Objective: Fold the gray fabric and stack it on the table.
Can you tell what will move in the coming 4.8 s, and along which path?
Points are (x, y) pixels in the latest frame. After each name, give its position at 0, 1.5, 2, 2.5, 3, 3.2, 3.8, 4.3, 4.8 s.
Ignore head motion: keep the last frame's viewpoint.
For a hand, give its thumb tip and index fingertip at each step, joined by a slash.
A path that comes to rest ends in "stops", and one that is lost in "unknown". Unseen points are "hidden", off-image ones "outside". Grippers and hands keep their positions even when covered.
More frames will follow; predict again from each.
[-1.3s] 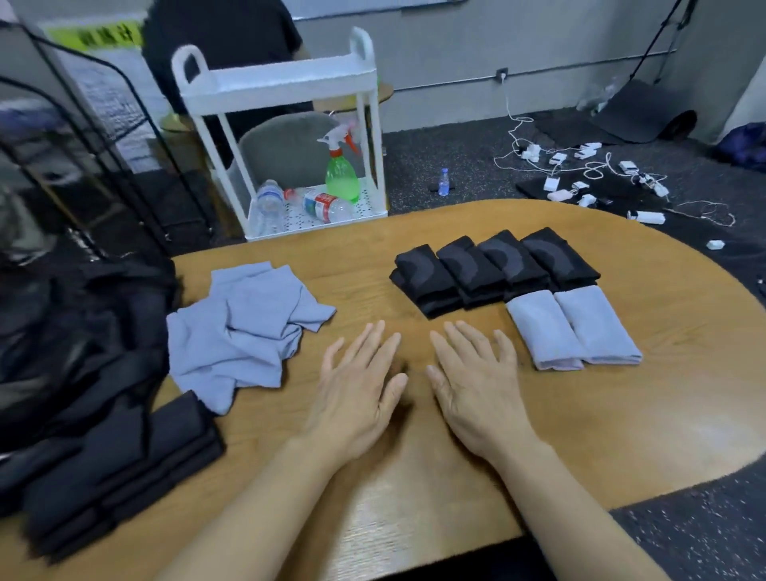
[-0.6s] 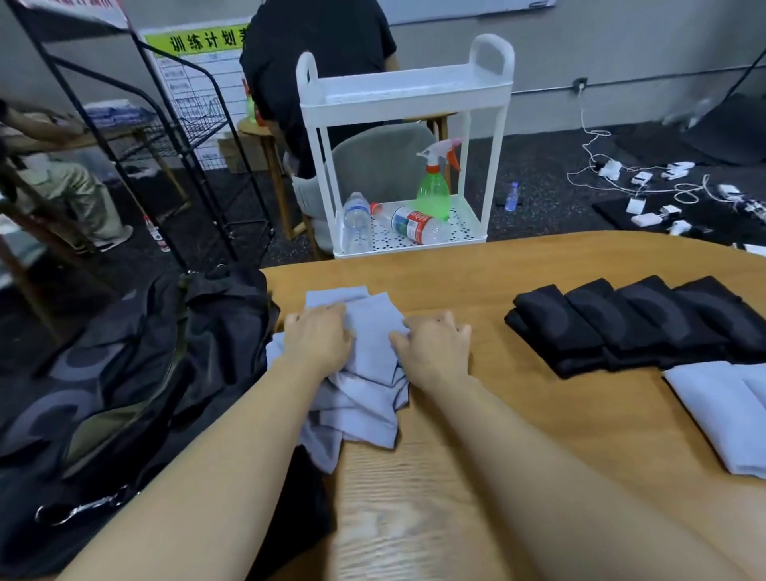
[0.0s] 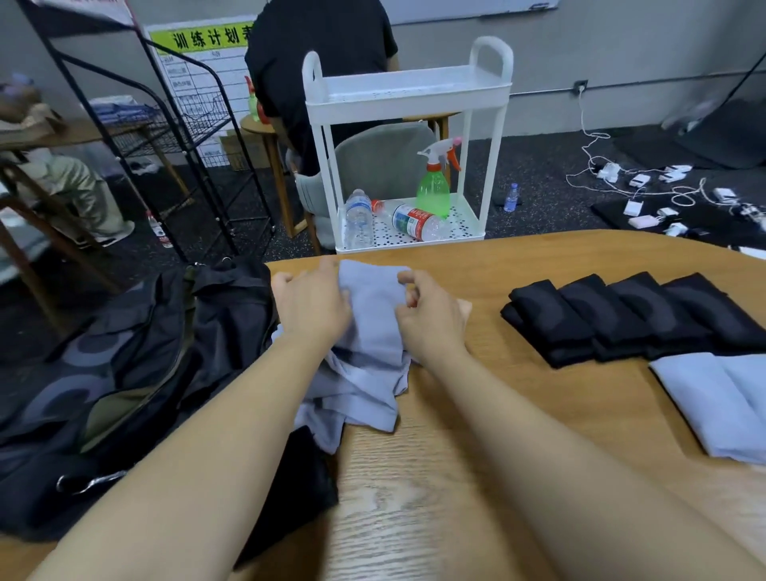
gray fabric sleeve: (373, 319) (535, 487) (532, 493) (541, 490) (547, 510) (545, 509) (548, 496) (528, 458) (530, 458)
left hand: (331, 286)/(331, 266) (478, 386)/(470, 365) (497, 435)/(463, 379) (525, 501)/(491, 435) (526, 572)/(488, 468) (499, 556)/(467, 459) outside/(521, 572) (497, 468)/(484, 494) (475, 474)/(468, 467)
right hand: (409, 306)/(398, 275) (549, 392)/(544, 382) (548, 444)/(543, 381) (570, 527)/(540, 428) (641, 574)/(595, 460) (629, 564)/(592, 460) outside/(579, 549) (574, 471)/(589, 504) (601, 472)/(614, 491)

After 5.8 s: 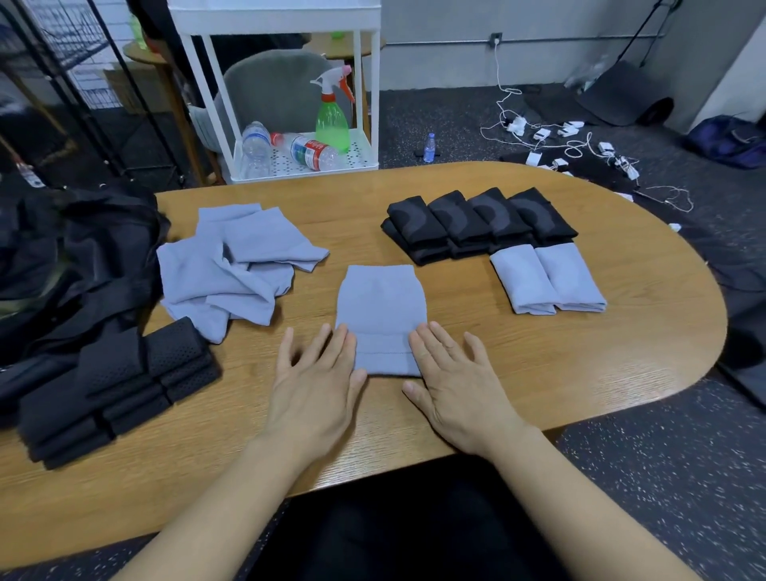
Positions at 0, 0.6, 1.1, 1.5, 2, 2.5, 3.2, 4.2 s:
gray fabric sleeve: (382, 321) (393, 322) (381, 309) (407, 318) (406, 321) (394, 322) (401, 326) (395, 306)
left hand: (364, 366)/(347, 335) (349, 324)/(347, 321) (403, 341)/(388, 334) (400, 338)/(394, 332) (375, 342)/(387, 328) (416, 369)/(405, 369) (399, 382)/(383, 348) (367, 302)/(352, 326)
right hand: (402, 369)/(420, 344) (378, 367)/(383, 360) (405, 299)/(408, 301) (431, 318)/(436, 311) (420, 344)/(445, 337) (429, 315)/(422, 321) (434, 360)/(434, 352) (421, 306)/(434, 323)

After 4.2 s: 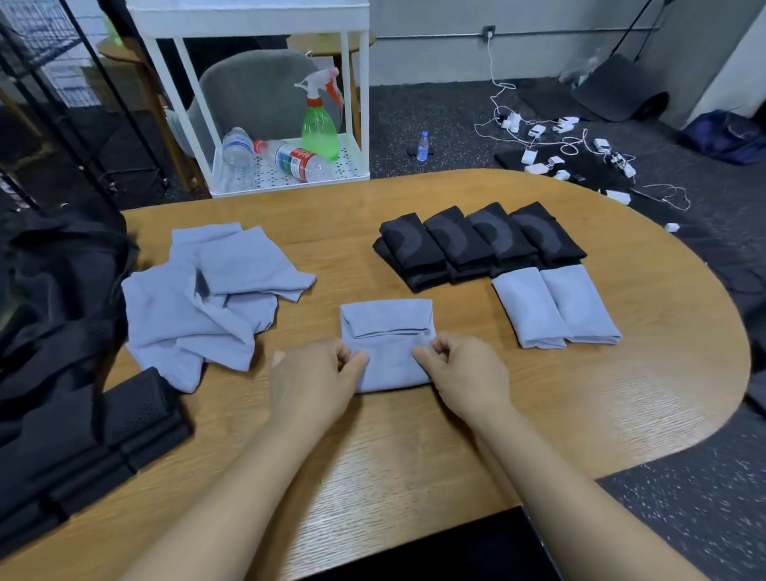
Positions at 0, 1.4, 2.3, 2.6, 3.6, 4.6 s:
gray fabric sleeve: (389, 345) (390, 344) (395, 337) (395, 327) (386, 324) (401, 328)
left hand: (358, 340)/(342, 369) (369, 376)/(359, 366) (370, 340)/(362, 354) (362, 312)/(347, 332) (363, 305)/(364, 299) (365, 317)/(353, 322)
right hand: (418, 344)/(433, 362) (411, 387)/(431, 359) (432, 347)/(427, 353) (428, 310)/(449, 319) (410, 333)/(408, 308) (440, 295)/(443, 288)

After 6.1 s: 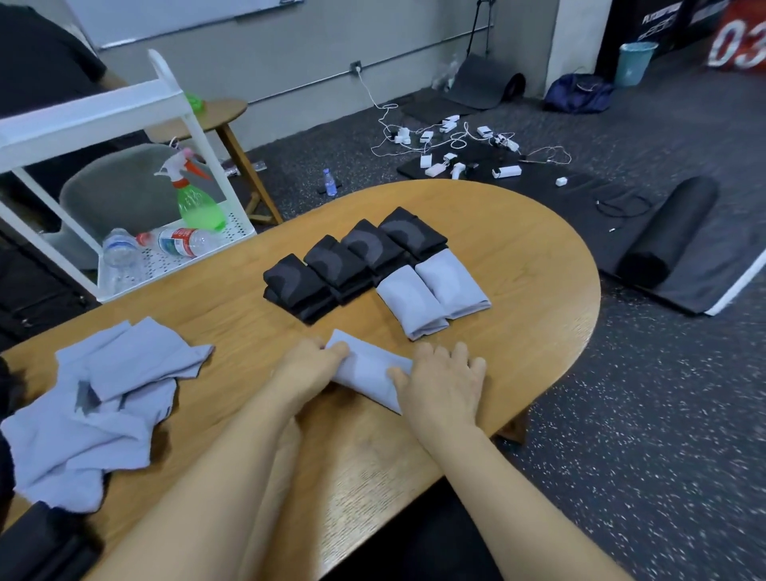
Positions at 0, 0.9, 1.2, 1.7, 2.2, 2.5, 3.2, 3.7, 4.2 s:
gray fabric sleeve: (369, 369) (455, 282) (461, 282) (461, 270) stops
left hand: (346, 345)/(330, 357) (438, 242)/(435, 248) (451, 260)/(447, 250) (453, 279)/(445, 251) (449, 283)/(443, 250) (393, 320)/(385, 277) (111, 355)/(114, 331) (109, 379)/(99, 355) (74, 347)/(70, 315)
right hand: (393, 353)/(417, 356) (483, 292)/(481, 289) (484, 290)/(483, 296) (482, 278)/(483, 283) (468, 292)/(470, 282) (444, 300)/(445, 278) (201, 341)/(208, 340) (161, 334)/(173, 333) (178, 325)/(158, 306)

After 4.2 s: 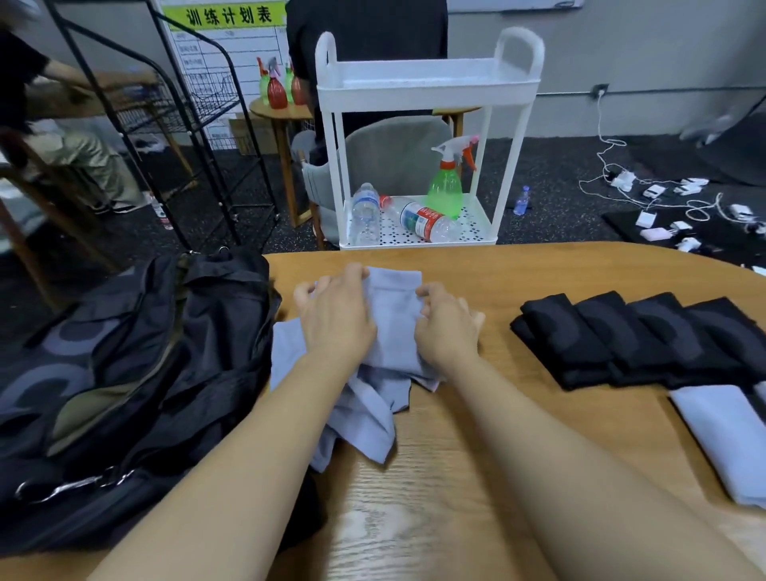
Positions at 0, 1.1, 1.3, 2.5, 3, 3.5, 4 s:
gray fabric sleeve: (393, 323) (528, 543) (515, 512) (513, 510) (517, 506) (520, 504) (522, 523)
left hand: (352, 298)/(359, 266) (460, 419)/(476, 413) (467, 405)/(464, 389) (502, 463)/(459, 390) (520, 496)/(493, 436) (545, 580)/(503, 466) (521, 572)/(474, 463)
right hand: (432, 317)/(418, 288) (566, 446)/(539, 430) (568, 423)/(544, 403) (530, 459)/(523, 388) (531, 499)/(526, 436) (560, 577)/(534, 464) (557, 560)/(556, 465)

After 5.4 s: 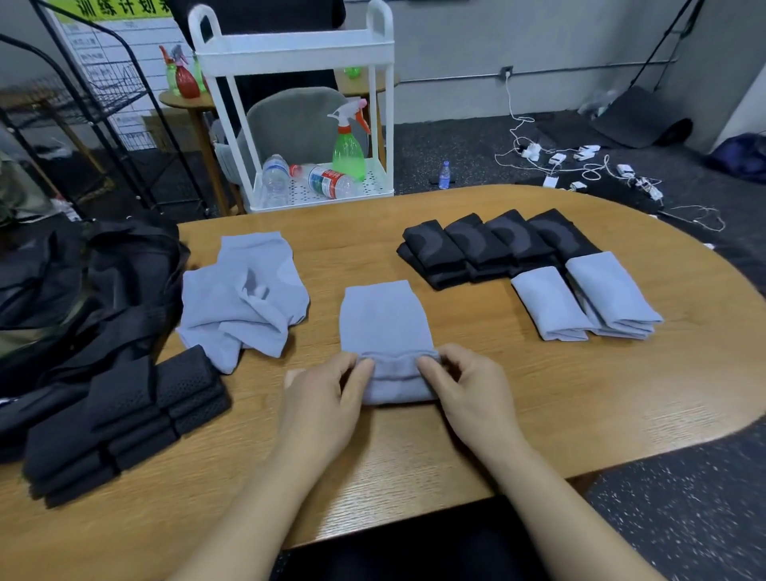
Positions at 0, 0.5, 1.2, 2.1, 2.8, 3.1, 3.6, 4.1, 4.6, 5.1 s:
gray fabric sleeve: (388, 343) (383, 343) (384, 340) (402, 345) (394, 329) (395, 330) (410, 351) (401, 346) (404, 359) (403, 365)
left hand: (368, 357)/(358, 390) (362, 359)/(356, 378) (375, 371)/(383, 354) (368, 361)/(359, 340) (406, 346)/(405, 338) (422, 342)/(405, 358) (395, 370)/(397, 352) (414, 378)/(414, 374) (386, 354)/(385, 371) (390, 370)/(390, 367)
right hand: (419, 358)/(427, 374) (413, 349)/(429, 368) (421, 360)/(411, 354) (417, 395)/(416, 396) (438, 319)/(426, 312) (431, 338)/(430, 329) (434, 372)/(441, 354) (436, 334)/(413, 331) (461, 358)/(443, 362) (461, 396)/(445, 380)

